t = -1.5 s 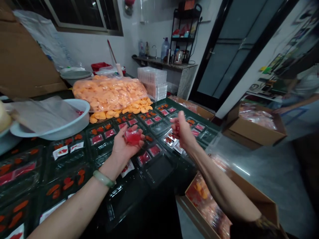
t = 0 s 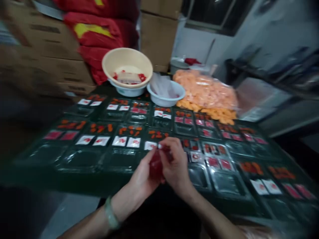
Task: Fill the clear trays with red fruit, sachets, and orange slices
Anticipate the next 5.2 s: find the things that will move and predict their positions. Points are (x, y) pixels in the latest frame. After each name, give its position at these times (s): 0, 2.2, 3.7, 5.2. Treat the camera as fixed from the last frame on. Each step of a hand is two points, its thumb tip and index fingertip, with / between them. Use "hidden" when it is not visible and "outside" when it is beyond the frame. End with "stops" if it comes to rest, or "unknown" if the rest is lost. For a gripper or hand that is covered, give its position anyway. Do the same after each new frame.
bunch of red sachets: (157, 165) (144, 118) (156, 88) hidden
left hand: (158, 149)/(162, 151) (143, 110)/(144, 113) (161, 81)/(162, 83) (224, 118)/(228, 116)
right hand: (166, 151)/(162, 147) (166, 101)/(167, 103) (163, 94)/(169, 88) (243, 160)/(237, 150)

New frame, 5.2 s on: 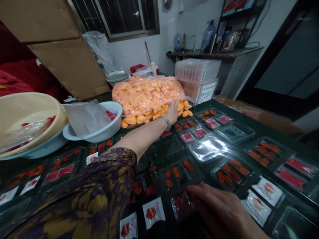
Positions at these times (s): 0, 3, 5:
left hand: (176, 116)/(180, 111) (109, 143)/(121, 129) unknown
right hand: (200, 206)/(184, 194) (123, 170)/(137, 150) unknown

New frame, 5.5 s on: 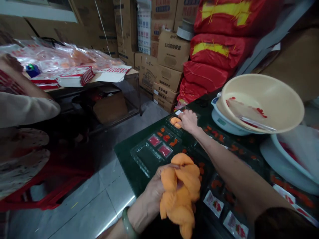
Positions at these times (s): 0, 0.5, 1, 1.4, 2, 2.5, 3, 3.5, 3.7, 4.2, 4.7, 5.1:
handful of orange slices: (197, 211) (200, 219) (196, 211) (193, 206) (194, 211) (190, 198) (186, 204) (193, 203) (198, 207) (202, 211) (198, 209) (199, 212)
orange slice: hidden (201, 174) (202, 146) (198, 146) stops
orange slice: hidden hidden hidden hidden (218, 157) (213, 155) (208, 153) stops
orange slice: hidden hidden hidden hidden hidden hidden (238, 179) (237, 171) (234, 173) stops
orange slice: hidden hidden hidden hidden hidden hidden hidden hidden hidden (257, 203) (257, 179) (269, 183)
right hand: (179, 122)/(179, 119) (205, 174)/(205, 175) (205, 144)/(203, 144) (213, 161)/(203, 150) (219, 156)/(214, 156) (213, 170)/(206, 157) (253, 183)/(247, 182) (243, 172)/(246, 180) (241, 176)/(240, 178) (277, 213)/(269, 214) (260, 182)/(263, 185) (273, 189)/(267, 180)

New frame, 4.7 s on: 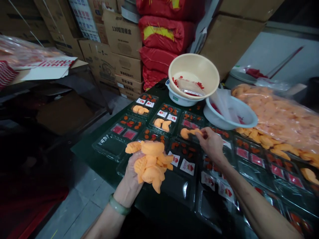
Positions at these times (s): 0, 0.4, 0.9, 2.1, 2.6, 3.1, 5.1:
handful of orange slices: (151, 163) (152, 165) (151, 165) hidden (134, 178) (140, 189) (120, 227)
orange slice: (197, 132) (203, 131) hidden (195, 139) stops
orange slice: hidden hidden hidden hidden hidden (128, 131) (112, 146)

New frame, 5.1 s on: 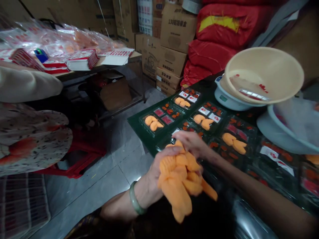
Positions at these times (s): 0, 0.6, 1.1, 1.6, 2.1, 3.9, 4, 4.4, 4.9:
handful of orange slices: (181, 179) (167, 139) (179, 139) (190, 140) (194, 142) (243, 197) (240, 192) (227, 175) (249, 193)
orange slice: hidden (211, 145) (180, 156) stops
orange slice: hidden hidden hidden (225, 153) (204, 170) stops
orange slice: hidden hidden hidden hidden hidden (261, 185) (290, 194) (274, 229) (248, 218)
left hand: (179, 149)/(187, 153) (163, 122)/(170, 126) unknown

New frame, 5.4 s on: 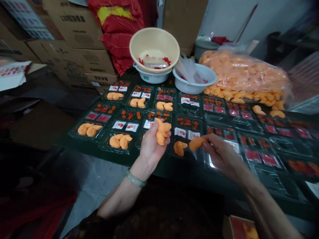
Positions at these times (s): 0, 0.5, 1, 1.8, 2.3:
handful of orange slices: (162, 131) (180, 139) (187, 144) hidden hidden
orange slice: (197, 143) (192, 152) (192, 151) stops
orange slice: hidden hidden (198, 149) (183, 109) (186, 105)
orange slice: hidden hidden hidden (163, 123) (187, 120)
left hand: (158, 121)/(163, 122) (181, 133)/(180, 131) (198, 138)/(193, 138) (169, 122)/(164, 110) (183, 128)/(179, 117)
right hand: (203, 143)/(199, 145) (196, 145)/(193, 143) (202, 149)/(200, 142) (186, 108)/(185, 111) (191, 115)/(188, 116)

